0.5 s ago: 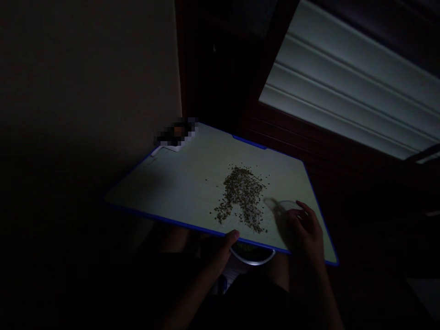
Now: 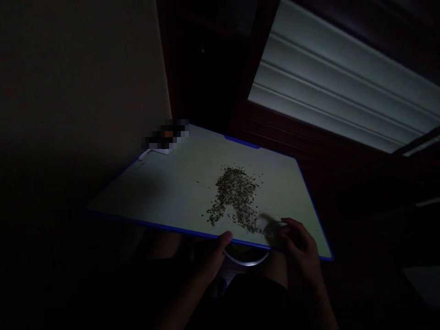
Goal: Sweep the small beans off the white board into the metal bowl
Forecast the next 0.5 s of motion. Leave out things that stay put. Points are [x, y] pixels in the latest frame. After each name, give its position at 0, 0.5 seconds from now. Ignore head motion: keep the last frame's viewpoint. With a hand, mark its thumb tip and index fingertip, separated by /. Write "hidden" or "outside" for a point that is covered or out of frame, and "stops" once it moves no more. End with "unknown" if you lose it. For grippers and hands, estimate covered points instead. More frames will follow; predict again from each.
right hand: [281, 235]/[281, 223] [287, 234]/[285, 232]

